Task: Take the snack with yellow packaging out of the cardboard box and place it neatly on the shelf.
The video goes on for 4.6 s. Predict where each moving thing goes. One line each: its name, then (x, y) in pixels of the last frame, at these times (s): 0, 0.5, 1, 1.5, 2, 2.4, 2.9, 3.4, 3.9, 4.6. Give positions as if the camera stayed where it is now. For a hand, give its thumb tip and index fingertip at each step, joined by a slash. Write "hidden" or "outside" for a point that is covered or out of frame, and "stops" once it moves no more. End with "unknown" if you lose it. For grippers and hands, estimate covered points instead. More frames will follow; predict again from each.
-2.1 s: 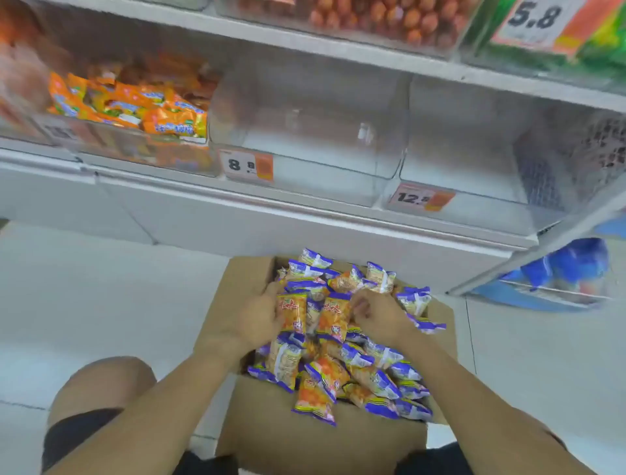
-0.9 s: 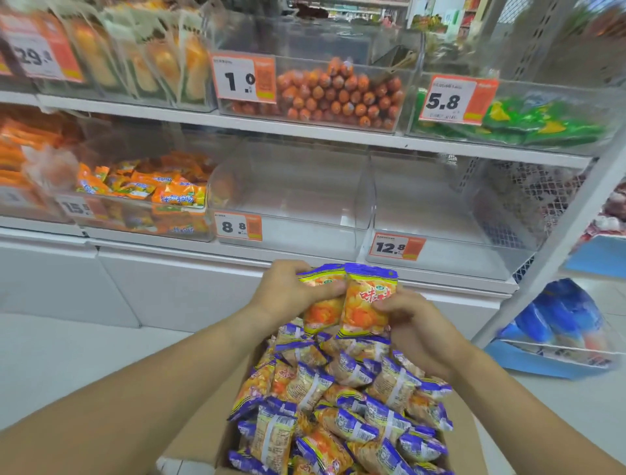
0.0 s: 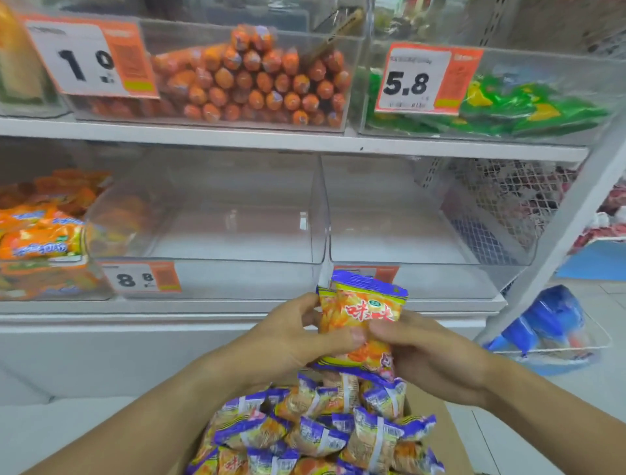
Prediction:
yellow snack packet with blue edges: (365, 323) (410, 326) (396, 213) (348, 200) (347, 198) (352, 201) stops
yellow snack packet with blue edges: (328, 309) (352, 249) (366, 216) (345, 182) stops
yellow snack packet with blue edges: hidden hidden hidden hidden hidden hidden hidden (364, 421) (359, 352) (347, 352)
yellow snack packet with blue edges: hidden hidden hidden hidden hidden hidden hidden (328, 430) (343, 387) (325, 354)
left hand: (364, 334)/(350, 305) (404, 333)/(394, 299) (372, 280)/(332, 207) (360, 277)/(336, 205) (354, 277)/(330, 210) (357, 273)/(331, 207) (343, 414)/(330, 379) (315, 423)/(316, 399) (328, 369)/(332, 374) (331, 371)/(341, 352)
right hand: (363, 324)/(336, 313) (404, 333)/(374, 315) (381, 213)/(378, 207) (336, 208)/(337, 197) (343, 213)/(346, 203) (355, 212)/(370, 198) (363, 410)/(355, 379) (375, 450)/(373, 404) (365, 382)/(368, 351) (365, 356)/(362, 338)

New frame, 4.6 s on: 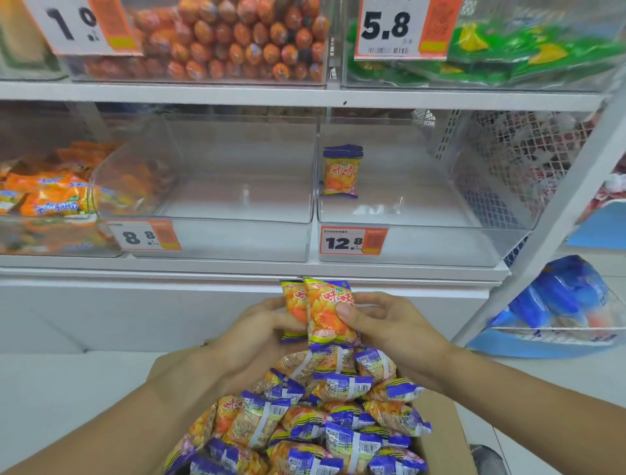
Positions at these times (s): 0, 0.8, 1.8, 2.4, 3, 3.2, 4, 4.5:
yellow snack packet with blue edges: (331, 313) (387, 212) (342, 190) (343, 197) (341, 188) stops
yellow snack packet with blue edges: (295, 307) (345, 200) (342, 168) stops
yellow snack packet with blue edges: hidden hidden hidden hidden hidden hidden (326, 381) (330, 409)
yellow snack packet with blue edges: hidden hidden hidden hidden (337, 373) (337, 373) (299, 414) (284, 410)
left hand: (307, 326)/(321, 311) (364, 222)/(346, 182) (341, 237)/(311, 178) (344, 235)/(313, 177) (329, 278)/(333, 262) (322, 407)/(314, 378) (299, 398)/(299, 394) (310, 420)/(282, 409)
right hand: (337, 311)/(344, 299) (375, 230)/(356, 205) (336, 199)/(348, 180) (345, 195)/(359, 178) (372, 188)/(372, 184) (351, 369)/(348, 353) (327, 397)/(340, 386) (320, 400)/(322, 397)

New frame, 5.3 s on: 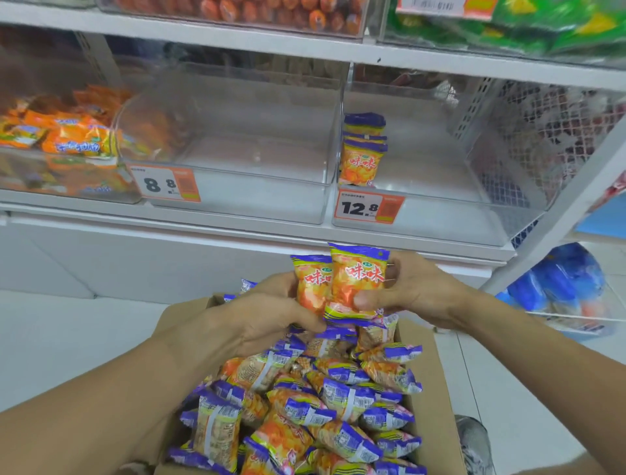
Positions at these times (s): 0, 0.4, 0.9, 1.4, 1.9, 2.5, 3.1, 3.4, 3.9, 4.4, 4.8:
yellow snack packet with blue edges: (356, 282) (354, 247) (379, 193) (401, 139) (365, 170) stops
yellow snack packet with blue edges: (313, 283) (321, 230) (371, 153) (411, 108) (365, 153) stops
yellow snack packet with blue edges: hidden (377, 325) (377, 325) (377, 325) (377, 325) (377, 325) (377, 325) (377, 325) (367, 325) (371, 325) (339, 277)
yellow snack packet with blue edges: hidden hidden (306, 309) (306, 309) (306, 309) (306, 309) (305, 312) (304, 314) (303, 316) (299, 306) (299, 281)
left hand: (323, 339)/(334, 297) (364, 256)/(340, 227) (384, 200)/(374, 171) (350, 197)/(328, 140) (344, 200)/(337, 147) (345, 200)/(340, 147) (331, 329)/(324, 313) (317, 319)/(324, 284) (313, 331)/(306, 310) (302, 307)/(282, 272) (315, 293)/(315, 282)
right hand: (353, 308)/(348, 275) (344, 285)/(350, 228) (375, 227)/(392, 168) (395, 167)/(426, 120) (371, 189)/(364, 163) (366, 179)/(373, 148) (360, 296)/(358, 286) (387, 347)/(373, 301) (368, 327)/(387, 335) (371, 317)/(377, 296) (357, 294)/(337, 270)

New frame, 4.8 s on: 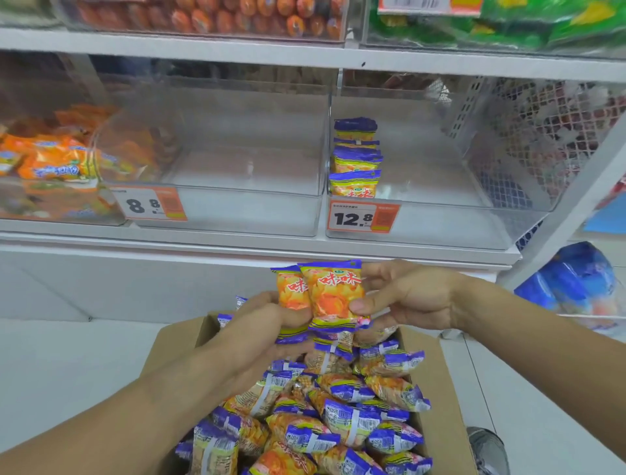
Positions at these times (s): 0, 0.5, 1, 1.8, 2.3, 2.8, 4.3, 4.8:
yellow snack packet with blue edges: (335, 295) (346, 246) (406, 188) (423, 151) (395, 160) (396, 154) (392, 145) (392, 145)
yellow snack packet with blue edges: (291, 302) (314, 242) (422, 227) (455, 136) (396, 123) stops
yellow snack packet with blue edges: hidden hidden hidden hidden hidden hidden (387, 385) (371, 370)
yellow snack packet with blue edges: hidden hidden hidden hidden hidden hidden (347, 389) (335, 373)
left hand: (309, 314)/(309, 301) (364, 255)/(342, 240) (422, 213)/(397, 182) (362, 207)/(330, 133) (360, 210)/(331, 139) (362, 204)/(329, 140) (342, 419)/(331, 401) (333, 378)/(337, 347)
right hand: (353, 316)/(331, 289) (353, 277)/(336, 249) (427, 197)/(393, 196) (416, 139)/(423, 145) (390, 153)/(406, 142) (393, 151)/(408, 145) (401, 402)/(402, 377) (352, 356)/(374, 360)

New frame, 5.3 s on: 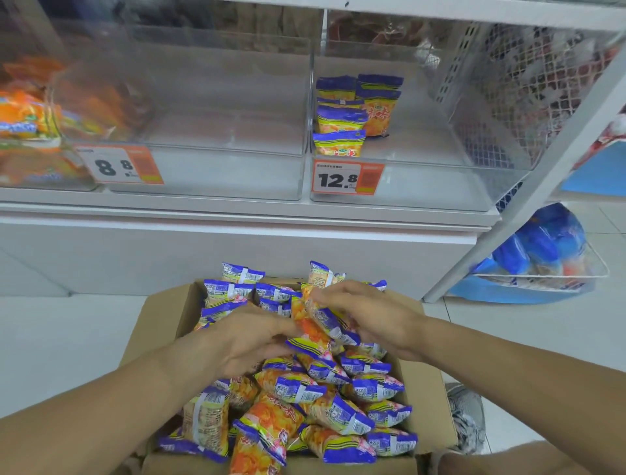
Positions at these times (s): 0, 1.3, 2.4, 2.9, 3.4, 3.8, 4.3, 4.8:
yellow snack packet with blue edges: (333, 319) (332, 268) (383, 126) (383, 131) (382, 129) (381, 131) (384, 124) (384, 124)
yellow snack packet with blue edges: (307, 331) (307, 297) (381, 102) (385, 103) (384, 102) (384, 103) hidden hidden
left hand: (304, 334)/(306, 334) (329, 235)/(336, 212) (346, 164)/(311, 92) (346, 167)/(309, 95) (344, 167)/(309, 96) (345, 166)/(310, 90) (349, 305)/(344, 300) (309, 390)/(309, 352)
right hand: (308, 293)/(313, 300) (333, 278)/(319, 222) (372, 141)/(383, 112) (371, 146)/(383, 128) (386, 121)/(396, 108) (389, 122)/(396, 121) (363, 285)/(361, 279) (379, 386)/(365, 362)

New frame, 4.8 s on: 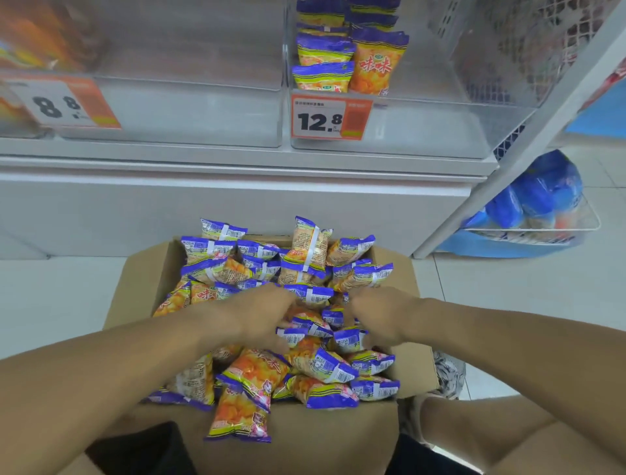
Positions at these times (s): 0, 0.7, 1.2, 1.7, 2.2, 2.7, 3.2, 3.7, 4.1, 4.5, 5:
yellow snack packet with blue edges: (342, 313) (349, 209) (340, 177) (336, 184) (316, 188) (344, 165) (427, 24) (380, 77) (375, 85) (375, 84) (384, 78)
yellow snack packet with blue edges: (298, 318) (288, 219) (284, 167) (253, 174) (261, 175) (316, 95) outside (378, 31) (380, 35) (382, 29) (382, 29)
left hand: (292, 347)/(293, 311) (298, 223)/(299, 207) (295, 180)/(276, 171) (297, 211)/(280, 194) (313, 180)/(304, 177) (348, 170)/(325, 151) (349, 36)/outside (326, 101)/(292, 19) (325, 104)/(288, 26) (323, 105)/(287, 26) (304, 94)/(304, 51)
right hand: (364, 342)/(350, 320) (351, 217)/(352, 195) (356, 163)/(335, 167) (338, 210)/(327, 180) (324, 203)/(321, 173) (340, 190)/(327, 166) (404, 74)/(414, 15) (384, 110)/(383, 76) (363, 108)/(378, 92) (381, 91)/(395, 73) (409, 20)/outside

